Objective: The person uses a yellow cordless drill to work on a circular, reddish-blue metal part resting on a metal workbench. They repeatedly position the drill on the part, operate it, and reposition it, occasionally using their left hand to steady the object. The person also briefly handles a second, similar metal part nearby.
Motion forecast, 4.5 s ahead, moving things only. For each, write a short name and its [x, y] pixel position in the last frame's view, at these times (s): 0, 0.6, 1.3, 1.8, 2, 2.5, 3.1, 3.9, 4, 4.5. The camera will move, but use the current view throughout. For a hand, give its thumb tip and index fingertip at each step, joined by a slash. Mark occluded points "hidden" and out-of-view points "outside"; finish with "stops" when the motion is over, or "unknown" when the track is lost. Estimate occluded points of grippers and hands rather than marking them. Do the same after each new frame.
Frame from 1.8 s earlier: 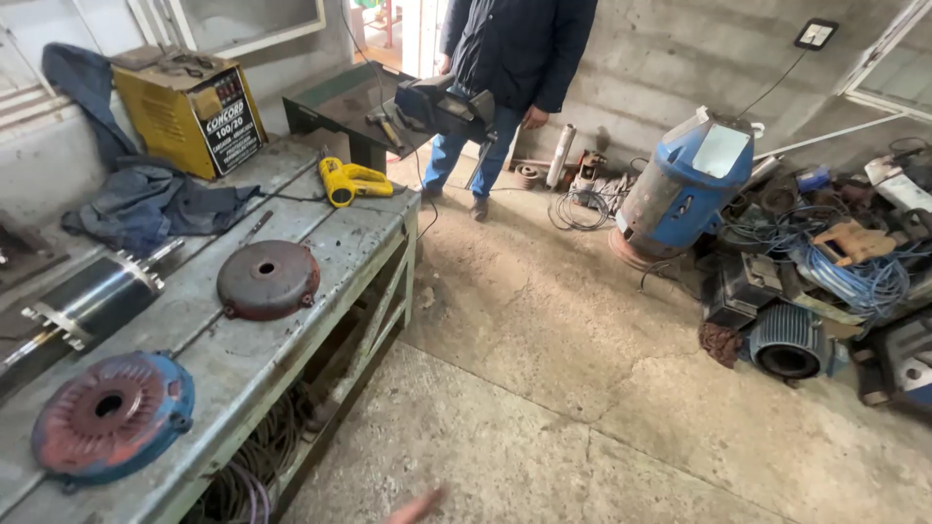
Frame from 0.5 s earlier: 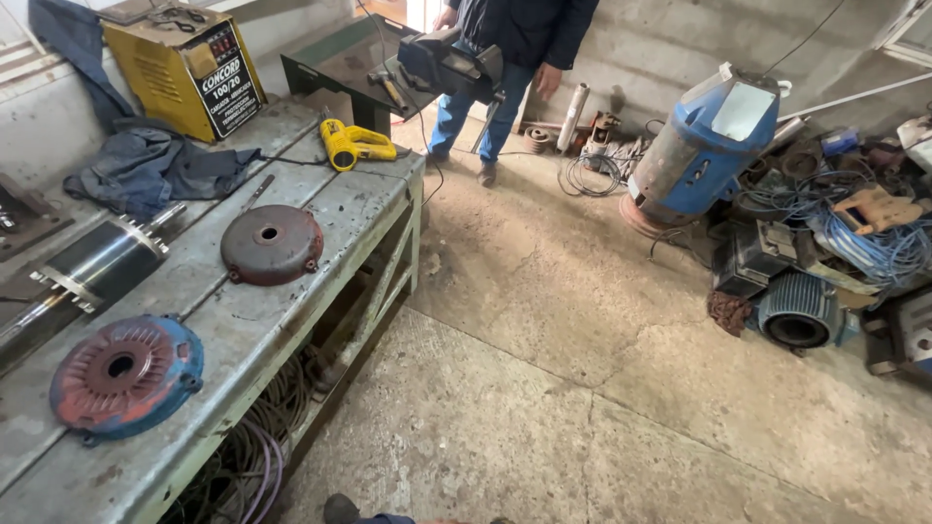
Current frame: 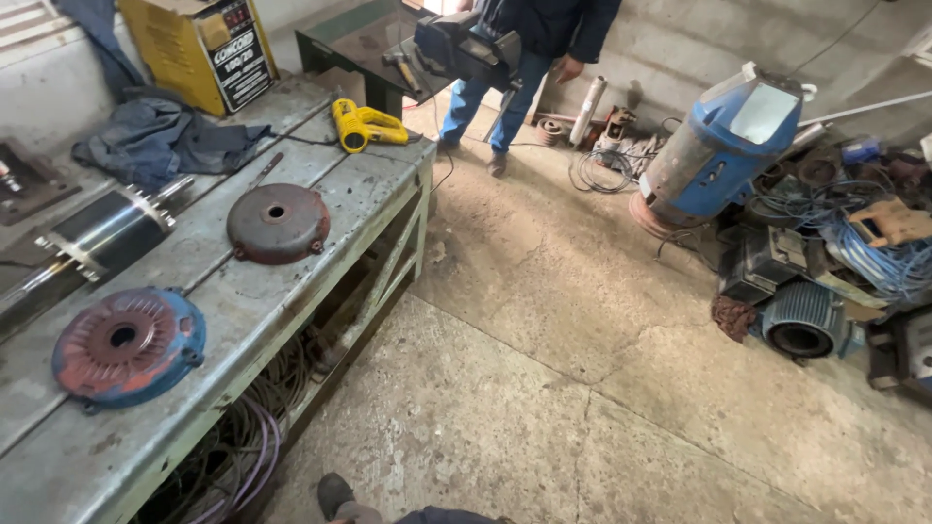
yellow and black cordless drill: hidden [476, 458] [274, 455] [259, 435] [262, 433] [261, 428] [259, 421] [267, 414] [263, 413] [261, 407]

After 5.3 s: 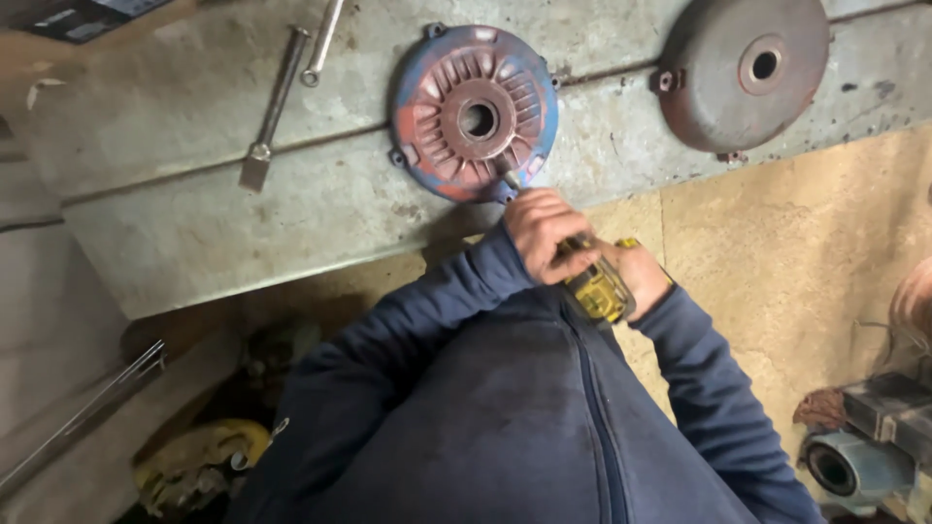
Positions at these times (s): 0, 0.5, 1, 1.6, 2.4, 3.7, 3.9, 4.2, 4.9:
yellow and black cordless drill: [584, 271] [588, 274] [585, 286] [579, 277] [568, 298] [542, 309] [548, 306] [545, 306] [565, 296]
left hand: [596, 258]/[578, 238] [598, 258]/[581, 237] [600, 265]/[586, 242] [599, 269]/[584, 244] [586, 290]/[570, 260] [565, 302]/[549, 270] [563, 303]/[550, 271] [562, 304]/[548, 275] [575, 284]/[585, 249]
right hand: [581, 286]/[581, 258] [582, 284]/[580, 254] [580, 292]/[580, 259] [577, 299]/[576, 263] [557, 297]/[561, 275] [537, 297]/[541, 284] [537, 301]/[544, 287] [538, 302]/[545, 286] [560, 321]/[568, 274]

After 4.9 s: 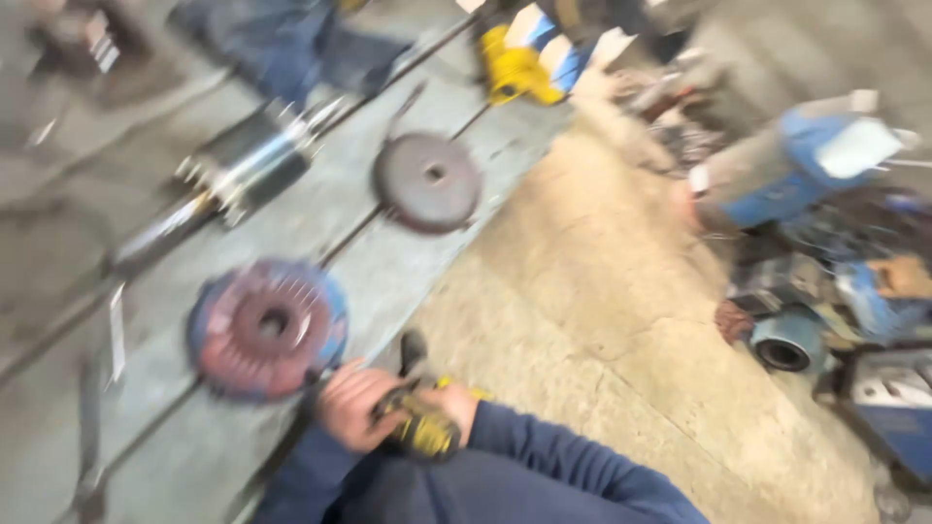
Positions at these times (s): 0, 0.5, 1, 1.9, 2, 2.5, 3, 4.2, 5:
yellow and black cordless drill: [412, 421] [432, 425] [422, 430] [427, 415] [437, 432] [441, 440] stops
ribbed red and blue motor end cover: [269, 327] [290, 328] [312, 340] [272, 349] stops
left hand: [402, 408]/[391, 380] [284, 411]/[300, 329] [357, 383]/[322, 326] [404, 421]/[409, 381] [429, 435]/[431, 401] [441, 437]/[422, 423] [440, 430]/[422, 418] [436, 424]/[420, 416] [436, 422]/[418, 412]
right hand: [432, 441]/[411, 402] [440, 445]/[433, 423] [429, 445]/[417, 417] [437, 402]/[426, 399] [433, 416]/[428, 402] [440, 433]/[439, 422] [441, 430]/[440, 417] stops

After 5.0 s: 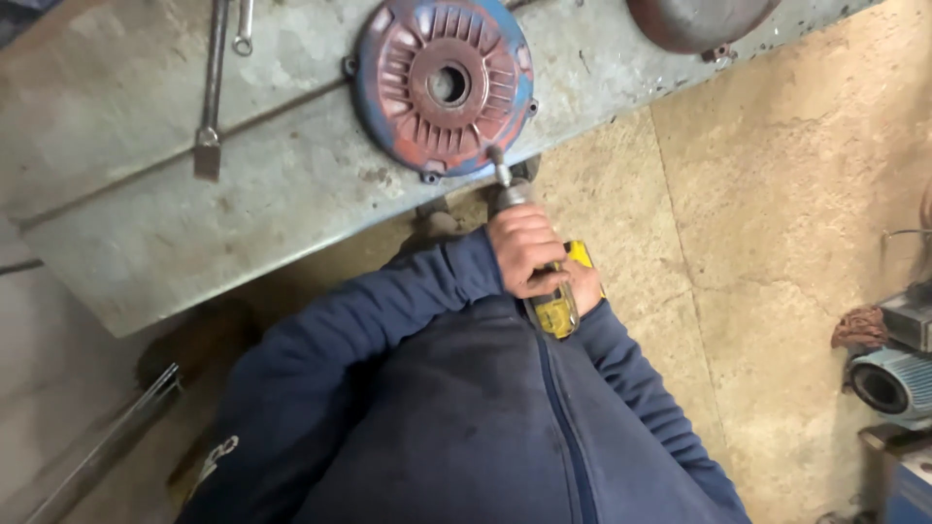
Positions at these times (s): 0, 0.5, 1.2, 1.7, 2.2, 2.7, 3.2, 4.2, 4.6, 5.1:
yellow and black cordless drill: [548, 285] [549, 282] [549, 271] [551, 267] [554, 262] [578, 238] [604, 213] [625, 187] [646, 154] [651, 112]
left hand: [568, 274]/[554, 252] [567, 276]/[557, 257] [569, 265]/[561, 246] [569, 258]/[560, 238] [570, 249]/[559, 232] [588, 213]/[578, 201] [615, 188]/[601, 177] [643, 163]/[625, 154] [662, 122]/[639, 122] [658, 78]/[640, 88]
right hand: [542, 268]/[546, 258] [539, 275]/[546, 265] [540, 266]/[549, 256] [543, 262]/[550, 250] [549, 257]/[553, 238] [577, 248]/[577, 227] [595, 225]/[597, 205] [607, 193]/[617, 184] [627, 167]/[625, 155] [645, 137]/[634, 117]

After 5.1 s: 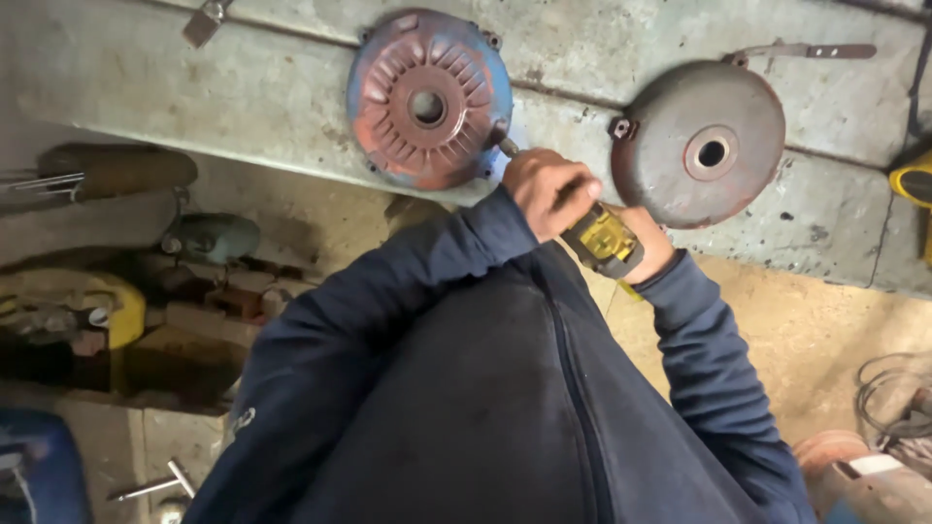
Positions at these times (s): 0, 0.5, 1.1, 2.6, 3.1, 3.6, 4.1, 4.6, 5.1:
yellow and black cordless drill: [591, 227] [588, 176] [566, 155] [518, 306] [519, 290] [500, 291] [491, 309] stops
left hand: [597, 192]/[584, 195] [555, 125]/[568, 139] [533, 97]/[538, 134] [516, 344]/[528, 307] [507, 309]/[511, 275] [488, 313]/[501, 281] [483, 336]/[501, 301] [488, 337]/[507, 302] [489, 342]/[512, 305]
right hand: [584, 252]/[585, 230] [598, 231]/[591, 194] [566, 212]/[577, 181] [511, 330]/[516, 317] [524, 317]/[536, 297] [506, 322]/[519, 298] [488, 321]/[498, 310] [482, 325]/[494, 299] [485, 324]/[498, 299]

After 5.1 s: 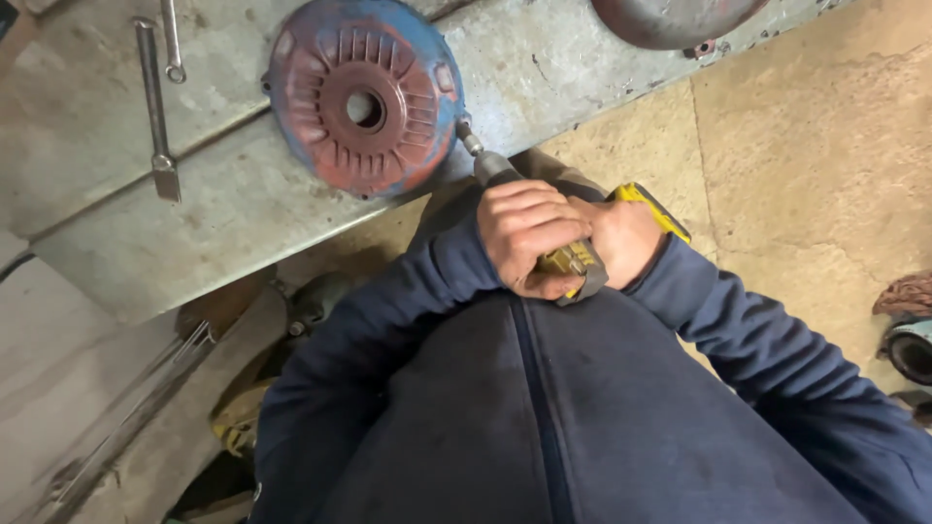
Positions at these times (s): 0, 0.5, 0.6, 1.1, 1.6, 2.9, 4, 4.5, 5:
yellow and black cordless drill: [562, 250] [568, 249] [564, 250] [572, 247] [569, 251] [570, 246] [558, 308] [554, 354] hidden
right hand: [564, 258]/[560, 225] [563, 257]/[561, 217] [564, 257]/[563, 221] [568, 258]/[569, 220] [564, 265]/[561, 220] [564, 257]/[560, 213] [557, 320]/[552, 293] [560, 374]/[563, 362] unknown

